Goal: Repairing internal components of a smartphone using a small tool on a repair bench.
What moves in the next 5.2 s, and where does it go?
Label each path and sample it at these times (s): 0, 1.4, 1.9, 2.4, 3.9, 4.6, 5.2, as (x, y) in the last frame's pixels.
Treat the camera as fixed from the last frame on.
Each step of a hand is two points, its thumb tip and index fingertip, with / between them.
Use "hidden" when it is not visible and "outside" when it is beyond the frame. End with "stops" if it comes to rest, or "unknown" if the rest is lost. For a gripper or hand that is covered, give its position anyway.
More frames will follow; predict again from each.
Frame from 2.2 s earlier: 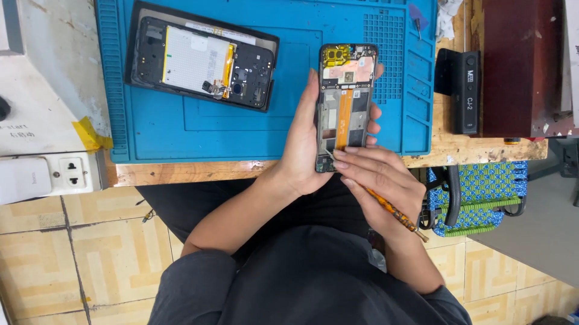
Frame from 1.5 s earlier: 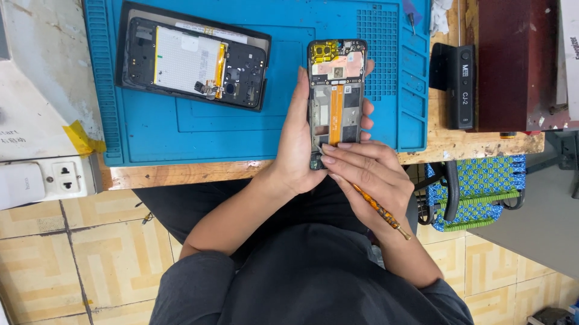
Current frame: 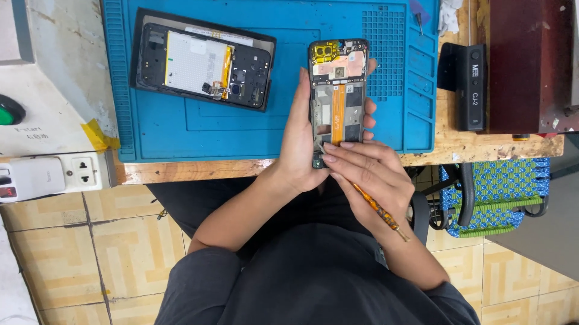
left hand: (301, 71)/(372, 64) (300, 71)/(372, 66) (301, 72)/(371, 67) (301, 73)/(373, 67) (299, 73)/(366, 68) (300, 75)/(366, 78) (301, 74)/(367, 70)

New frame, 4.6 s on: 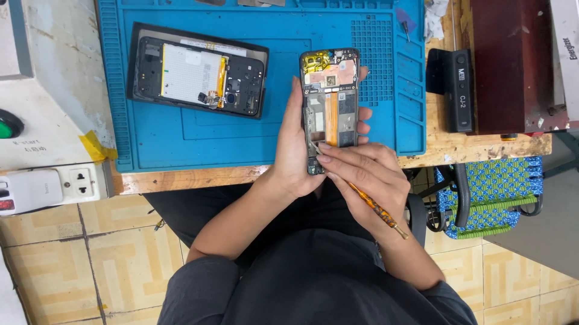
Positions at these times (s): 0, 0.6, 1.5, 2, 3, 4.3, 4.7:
orange-handled scraping knife: (364, 196) (364, 197) (363, 199) (360, 198) (361, 196) (347, 160) (330, 148)
left hand: (294, 83)/(357, 85) (294, 83)/(358, 77) (293, 81)/(360, 79) (295, 83)/(359, 87) (293, 82)/(357, 73) (293, 83)/(355, 72) (291, 86)/(349, 71)
right hand: (324, 169)/(322, 158) (323, 171)/(321, 163) (322, 171)/(320, 163) (323, 170)/(320, 161) (322, 167)/(322, 157) (339, 153)/(327, 141) (329, 139)/(317, 132)

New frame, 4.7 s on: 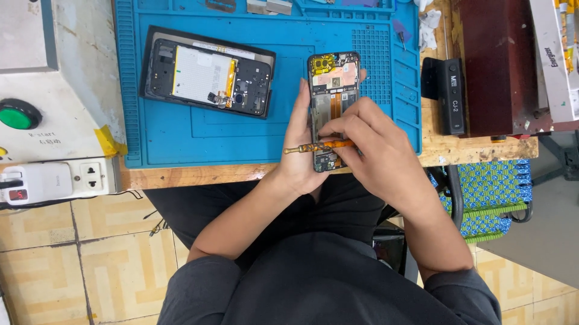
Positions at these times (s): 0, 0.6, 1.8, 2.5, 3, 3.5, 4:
orange-handled scraping knife: (337, 144) (327, 140) (558, 279) outside (347, 187) (337, 180) (341, 187)
left hand: (302, 86)/(356, 73) (297, 85)/(355, 76) (305, 87)/(381, 80) (302, 86)/(375, 79) (292, 79)/(362, 70) stops
right hand: (336, 135)/(326, 128) (332, 135)/(318, 132) (557, 292)/(540, 292) outside/(578, 214) (333, 169)/(335, 154) (321, 167)/(323, 153) (324, 162)/(321, 154)

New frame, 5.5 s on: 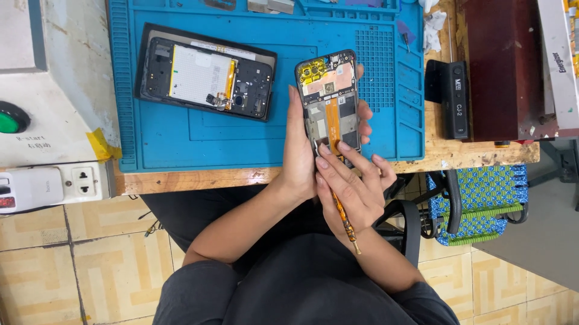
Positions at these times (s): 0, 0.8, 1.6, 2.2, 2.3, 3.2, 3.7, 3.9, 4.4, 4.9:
orange-handled scraping knife: (336, 199) (337, 199) (336, 198) (340, 198) (344, 198) (345, 197) (344, 199) (340, 196) (342, 197) (348, 196)
left hand: (288, 87)/(358, 72) (287, 87)/(355, 71) (285, 88)/(354, 70) (287, 89)/(356, 71) (288, 88)/(355, 71) (293, 88)/(363, 87) (291, 94)/(359, 84) (290, 93)/(363, 100) (289, 90)/(359, 78) (294, 92)/(367, 107)
right hand: (325, 171)/(317, 163) (323, 169)/(317, 164) (323, 167)/(316, 160) (326, 168)/(318, 160) (326, 167)/(320, 162) (327, 167)/(322, 160) (327, 169)/(323, 158) (325, 168)/(321, 157) (327, 168)/(320, 159) (333, 161)/(323, 156)

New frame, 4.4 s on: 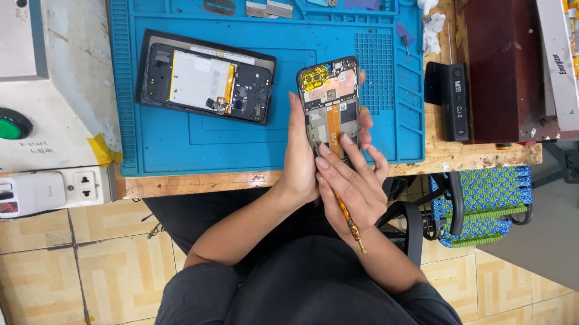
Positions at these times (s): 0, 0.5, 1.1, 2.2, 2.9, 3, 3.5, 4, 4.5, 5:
orange-handled scraping knife: (340, 201) (346, 201) (347, 201) (347, 204) (348, 201) (348, 200) (350, 201) (347, 197) (353, 199) (350, 201)
left hand: (287, 95)/(357, 82) (291, 97)/(365, 111) (290, 96)/(360, 82) (292, 98)/(363, 94) (293, 98)/(367, 116) (292, 100)/(365, 116) (292, 99)/(363, 100) (289, 97)/(359, 84) (295, 98)/(364, 109) (292, 97)/(365, 113)
right hand: (325, 172)/(318, 163) (331, 166)/(321, 160) (328, 171)/(320, 165) (329, 172)/(321, 166) (330, 169)/(320, 165) (332, 169)/(322, 165) (331, 170)/(321, 166) (330, 166)/(320, 160) (336, 166)/(323, 163) (331, 169)/(321, 167)

